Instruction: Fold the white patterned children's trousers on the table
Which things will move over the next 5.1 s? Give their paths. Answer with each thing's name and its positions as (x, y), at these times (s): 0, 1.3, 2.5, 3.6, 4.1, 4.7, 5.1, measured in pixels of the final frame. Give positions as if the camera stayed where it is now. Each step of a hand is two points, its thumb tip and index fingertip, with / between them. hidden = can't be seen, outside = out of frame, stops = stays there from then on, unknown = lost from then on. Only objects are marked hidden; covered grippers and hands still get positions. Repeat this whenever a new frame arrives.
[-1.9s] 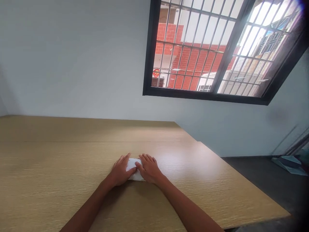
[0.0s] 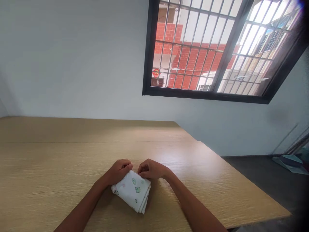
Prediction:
white patterned children's trousers: (132, 191) (133, 208) (159, 214) (150, 222) (173, 215) (194, 211) (162, 211)
left hand: (132, 164)/(128, 171) (131, 161)/(129, 171) (132, 162)/(129, 172) (142, 205)/(138, 194) unknown
right hand: (141, 176)/(139, 177) (148, 206)/(143, 194) (178, 206)/(163, 203) (167, 230)/(147, 218) (177, 198)/(166, 189) (191, 202)/(178, 192) (162, 196)/(152, 184)

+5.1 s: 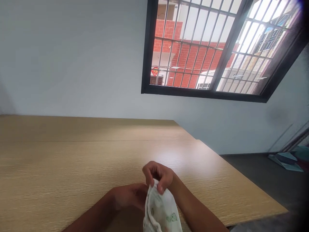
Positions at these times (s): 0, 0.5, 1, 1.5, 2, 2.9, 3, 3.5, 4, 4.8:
white patterned children's trousers: (161, 210) (141, 193) (140, 182) (135, 186) (132, 183) (127, 177) (127, 177) (124, 174) (122, 176) (131, 178)
left hand: (148, 217)/(154, 205) (123, 148)/(132, 152) (129, 152)/(127, 152) (118, 160)/(121, 161) (132, 166)/(134, 157) (123, 160)/(122, 151) (122, 160)/(122, 151) (118, 158)/(118, 150) (119, 160)/(119, 151) (126, 161)/(127, 154)
right hand: (160, 196)/(151, 184) (144, 148)/(146, 148) (152, 144)/(153, 141) (147, 160)/(148, 151) (146, 152)/(148, 154) (161, 156)/(158, 152) (160, 153)/(158, 149) (160, 150)/(162, 149) (143, 163)/(140, 158) (146, 170)/(142, 161)

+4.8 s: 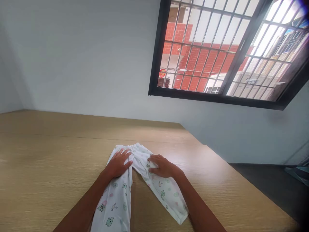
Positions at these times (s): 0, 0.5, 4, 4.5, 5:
white patterned children's trousers: (134, 177) (134, 179) (137, 189) (137, 189) (134, 185)
left hand: (131, 161)/(132, 153) (128, 158)/(128, 156) (132, 168)/(132, 169) (134, 169)/(135, 165) (135, 167)/(137, 157)

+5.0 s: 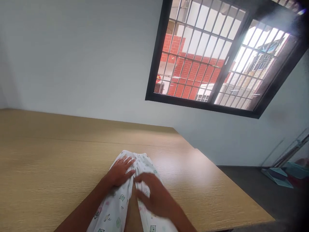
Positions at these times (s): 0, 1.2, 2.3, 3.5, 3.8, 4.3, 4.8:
white patterned children's trousers: (133, 188) (133, 188) (142, 179) (129, 165) (128, 165) (127, 164) (130, 158)
left hand: (134, 170)/(135, 160) (123, 163)/(123, 158) (154, 203)/(161, 183) (108, 172)/(105, 168) (108, 165)/(106, 163) (102, 164)/(103, 161) (101, 158)/(102, 154)

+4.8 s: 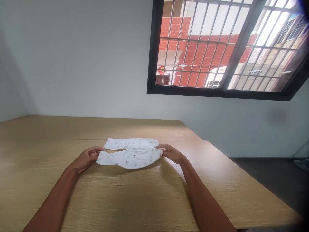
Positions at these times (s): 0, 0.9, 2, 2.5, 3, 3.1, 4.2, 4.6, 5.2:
white patterned children's trousers: (131, 153) (126, 154) (136, 152) (135, 158) (136, 156) (136, 156) (136, 160) stops
left hand: (102, 154)/(104, 150) (95, 155)/(101, 151) unknown
right hand: (158, 154)/(153, 150) (159, 148)/(164, 151) (163, 150)/(163, 149) (162, 149)/(163, 144) (164, 150)/(164, 147) (165, 149)/(165, 146) (136, 157)/(136, 151) (144, 155)/(150, 148) (149, 157)/(155, 150)

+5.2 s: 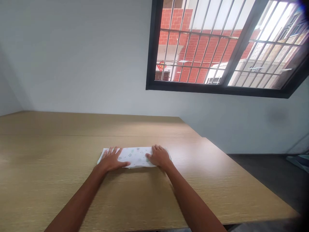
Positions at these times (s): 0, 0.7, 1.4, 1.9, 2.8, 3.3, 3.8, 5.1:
left hand: (130, 162)/(121, 148) (136, 163)/(136, 151) (129, 159)/(119, 146) (125, 153)/(123, 144) (131, 159)/(123, 147) (123, 155)/(115, 146) (118, 151)/(118, 148) (138, 165)/(140, 155)
right hand: (147, 153)/(153, 147) (132, 157)/(135, 150) (144, 153)/(146, 146) (144, 151)/(145, 148) (141, 156)/(146, 146) (145, 153)/(149, 145) (146, 154)/(148, 147) (163, 146)/(165, 146)

